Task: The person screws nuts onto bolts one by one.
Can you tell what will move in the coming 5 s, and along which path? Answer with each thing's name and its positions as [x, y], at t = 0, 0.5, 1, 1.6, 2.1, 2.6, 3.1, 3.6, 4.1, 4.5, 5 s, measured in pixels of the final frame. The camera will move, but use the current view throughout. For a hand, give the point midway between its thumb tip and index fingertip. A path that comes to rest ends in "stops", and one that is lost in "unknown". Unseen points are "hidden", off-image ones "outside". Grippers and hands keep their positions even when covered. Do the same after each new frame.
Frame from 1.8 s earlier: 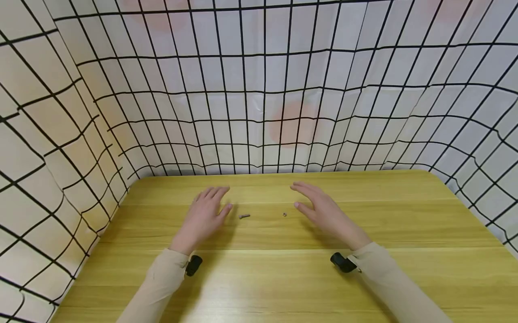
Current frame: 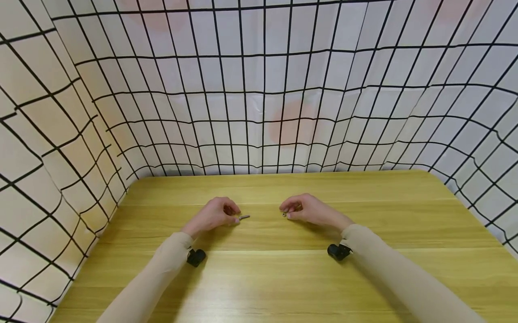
small metal bolt: [244, 217] [245, 216] [245, 217] [245, 216] [244, 212] [241, 201] [239, 196] [240, 192] [240, 188] stops
small metal nut: [284, 214] [284, 214] [284, 214] [284, 214] [284, 214] [284, 214] [284, 214] [284, 214] [285, 207] [282, 199] [278, 193]
left hand: [250, 216] [252, 217] [252, 216] [251, 215] [251, 211] [248, 201] [246, 196] [246, 193] [247, 188] stops
right hand: [292, 212] [292, 214] [291, 214] [292, 215] [292, 215] [292, 214] [292, 214] [291, 213] [293, 207] [291, 199] [288, 194]

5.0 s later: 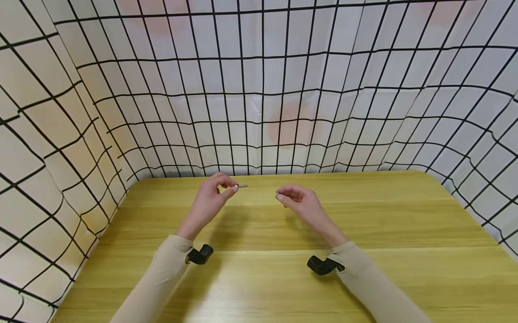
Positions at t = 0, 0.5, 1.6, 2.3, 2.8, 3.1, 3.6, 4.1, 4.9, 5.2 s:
small metal bolt: [242, 187] [242, 186] [248, 186] [251, 186] [254, 187] [255, 187] stops
small metal nut: [277, 193] [276, 190] [272, 186] [266, 187] stops
left hand: [249, 187] [249, 186] [254, 186] [256, 186] [259, 186] [260, 187] stops
right hand: [287, 194] [285, 191] [281, 187] [276, 187] stops

